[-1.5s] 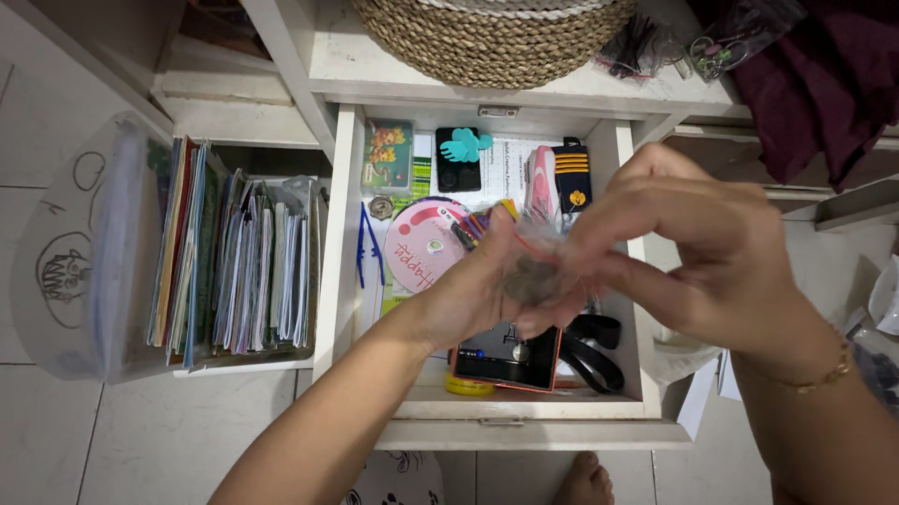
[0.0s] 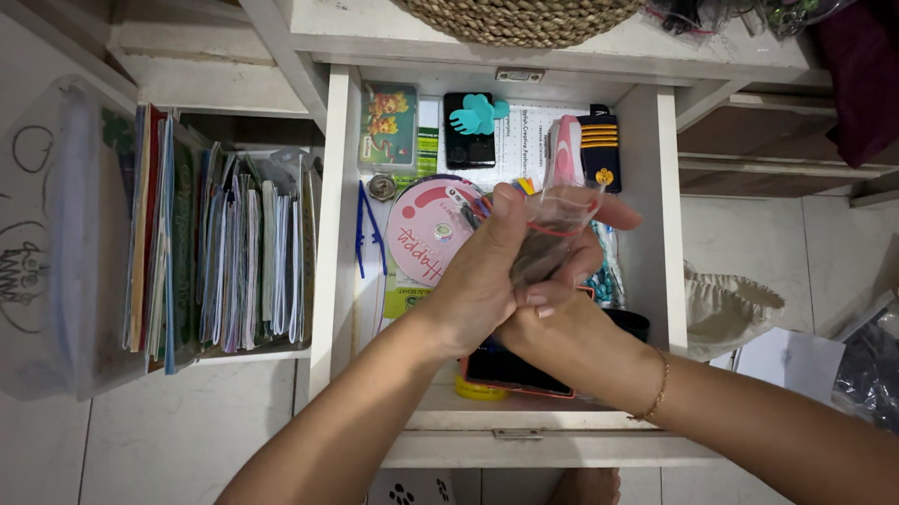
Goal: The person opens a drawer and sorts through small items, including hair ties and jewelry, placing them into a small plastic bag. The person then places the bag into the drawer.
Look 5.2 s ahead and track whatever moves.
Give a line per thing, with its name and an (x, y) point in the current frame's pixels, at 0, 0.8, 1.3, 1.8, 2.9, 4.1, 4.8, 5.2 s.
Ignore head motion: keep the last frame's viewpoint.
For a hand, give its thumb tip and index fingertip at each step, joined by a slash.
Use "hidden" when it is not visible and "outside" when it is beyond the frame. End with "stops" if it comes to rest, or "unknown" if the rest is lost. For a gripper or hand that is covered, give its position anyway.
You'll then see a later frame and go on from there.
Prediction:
small clear zip bag with red seal: (551, 233) (549, 234) (547, 236) (555, 247) (532, 219) (539, 242) (559, 261) (539, 230)
left hand: (490, 187)/(615, 223) (494, 185)/(622, 225) (495, 182)/(613, 211) (507, 194)/(627, 241) (470, 173)/(603, 215) (480, 181)/(617, 229) (521, 213)/(625, 253) (485, 182)/(607, 211)
right hand: (524, 319)/(518, 314) (523, 316)/(516, 304) (525, 310)/(514, 297) (605, 368)/(591, 354) (530, 333)/(516, 321) (572, 350)/(581, 338) (604, 294)/(581, 252) (619, 244)/(644, 200)

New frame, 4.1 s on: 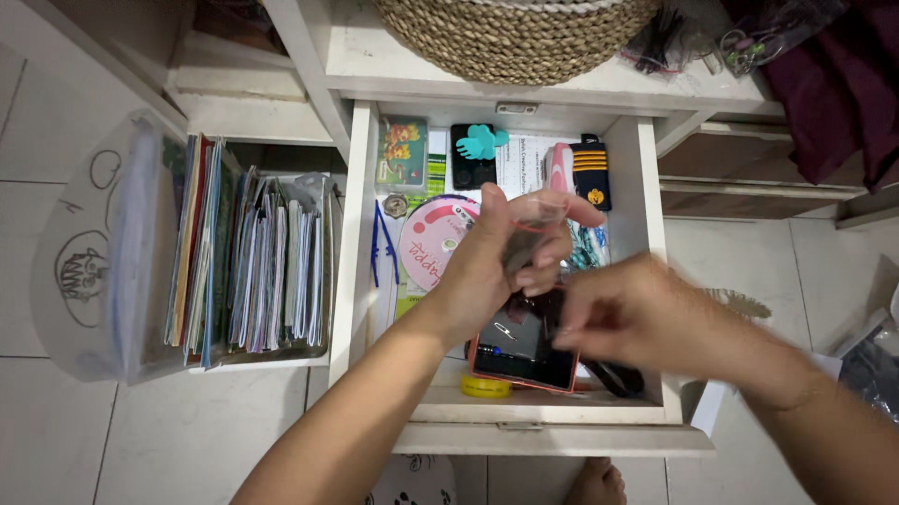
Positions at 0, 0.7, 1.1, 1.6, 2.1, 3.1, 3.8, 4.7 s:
small clear zip bag with red seal: (531, 234) (549, 252) (531, 225) (523, 216) (523, 218) (528, 210) (510, 205) (511, 207)
left hand: (480, 181)/(599, 226) (514, 208)/(608, 248) (484, 182)/(590, 211) (476, 177)/(585, 197) (475, 175)/(586, 193) (472, 170)/(579, 193) stops
right hand: (567, 340)/(575, 329) (585, 274)/(565, 239) (597, 233)/(614, 195) (520, 318)/(513, 310) (521, 343)/(502, 307) (886, 110)/outside (541, 333)/(533, 320) (531, 328)/(526, 325)

